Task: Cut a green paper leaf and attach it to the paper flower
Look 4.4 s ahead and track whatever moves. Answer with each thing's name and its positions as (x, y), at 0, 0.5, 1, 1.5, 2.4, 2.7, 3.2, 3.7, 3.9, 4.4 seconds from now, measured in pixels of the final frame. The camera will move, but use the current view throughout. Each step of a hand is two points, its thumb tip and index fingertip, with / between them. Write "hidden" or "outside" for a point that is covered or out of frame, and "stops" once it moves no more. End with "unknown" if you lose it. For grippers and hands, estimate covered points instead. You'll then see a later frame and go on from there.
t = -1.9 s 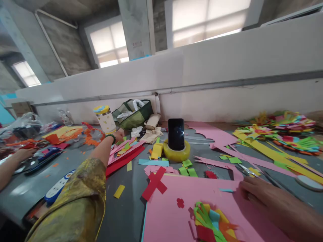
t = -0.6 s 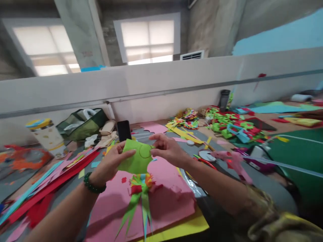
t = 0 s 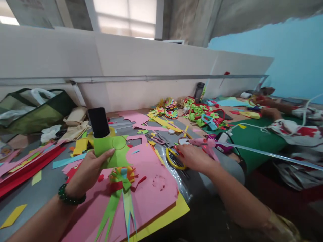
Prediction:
green paper sheet: (111, 151) (115, 152) (114, 147) (121, 153) (124, 154) (124, 155) (123, 157) (131, 164) (126, 154) (113, 142)
small dark thread snips: hidden (150, 135) (142, 130) (136, 143) (136, 143) (138, 145) (138, 144) (144, 139) (143, 137) (139, 141)
left hand: (117, 149)/(120, 146) (119, 148)/(122, 146) (115, 143)/(119, 138) (122, 147)/(127, 143) (125, 149)/(130, 146) (125, 150)/(131, 148) (126, 151)/(132, 149) (132, 161)/(136, 161) (121, 148)/(126, 142) (120, 147)/(121, 147)
right hand: (179, 155)/(179, 154) (151, 140)/(151, 136) (144, 124)/(141, 138) (135, 139)/(141, 154) (135, 139)/(144, 151) (136, 140)/(144, 152) (136, 141)/(143, 154) (134, 154)/(140, 154) (135, 148)/(145, 148) (137, 136)/(135, 147)

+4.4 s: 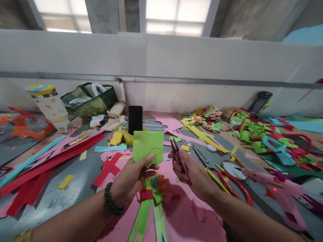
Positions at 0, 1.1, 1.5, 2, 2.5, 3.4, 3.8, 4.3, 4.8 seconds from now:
green paper sheet: (148, 147) (152, 150) (154, 152) (155, 153) (158, 156) (159, 161) (154, 147) stops
small dark thread snips: (177, 155) (169, 161) (169, 162) (170, 165) (170, 168) (187, 152) (185, 146) (168, 163) (167, 163)
left hand: (156, 155)/(155, 155) (158, 159)/(160, 159) (159, 161)/(163, 161) (161, 165)/(164, 165) (161, 171)/(162, 171) (165, 176)/(162, 177) (159, 160)/(154, 169) (160, 159)/(155, 166) (160, 160)/(158, 166)
right hand: (177, 149)/(170, 159) (169, 159)/(170, 175) (170, 161)/(172, 176) (172, 163)/(178, 181) (172, 166)/(178, 184) (170, 164)/(181, 162) (186, 151)/(177, 150) (172, 158)/(171, 172) (171, 160)/(169, 173)

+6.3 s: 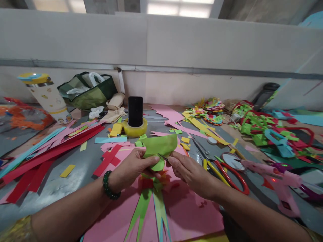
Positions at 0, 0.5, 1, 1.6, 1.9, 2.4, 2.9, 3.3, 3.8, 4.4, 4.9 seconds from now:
green paper sheet: (159, 147) (162, 149) (162, 151) (162, 151) (162, 155) (161, 157) (160, 157) (158, 160) (159, 159) (167, 149) (167, 149)
small dark thread snips: (165, 159) (166, 161) (166, 162) (166, 162) (167, 161) (166, 160) (165, 161) (164, 161) (172, 148) hidden hidden
small round green paper cutout: hidden hidden hidden hidden hidden hidden hidden hidden hidden (156, 152) (162, 160)
left hand: (165, 158)/(166, 160) (165, 162)/(166, 163) (166, 163)/(164, 169) (166, 166)/(161, 172) (165, 161)/(162, 168) (167, 165)/(160, 173) (166, 163)/(159, 171) (163, 167)/(155, 173) (165, 166)/(153, 174) (160, 150)/(155, 156) (165, 161)/(169, 167)
right hand: (168, 156)/(170, 169) (168, 157)/(174, 170) (167, 159)/(169, 171) (167, 159)/(170, 171) (168, 157)/(168, 168) (166, 158)/(166, 168) (165, 158)/(165, 169) (164, 158)/(165, 168) (175, 144)/(174, 154) (180, 152)/(180, 152) (165, 161)/(167, 164)

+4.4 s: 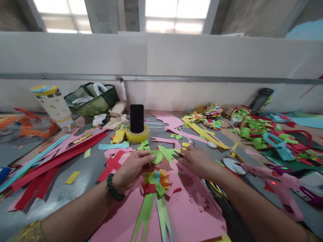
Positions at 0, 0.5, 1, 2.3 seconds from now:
small round green paper cutout: (157, 157) (163, 165) (164, 166) (164, 168)
left hand: (161, 155)/(157, 161) (166, 166)/(170, 171) (170, 168)/(173, 174) (165, 160)/(158, 168)
right hand: (181, 157)/(181, 157) (167, 165)/(168, 168) (165, 164)/(171, 167) (166, 169)/(171, 167)

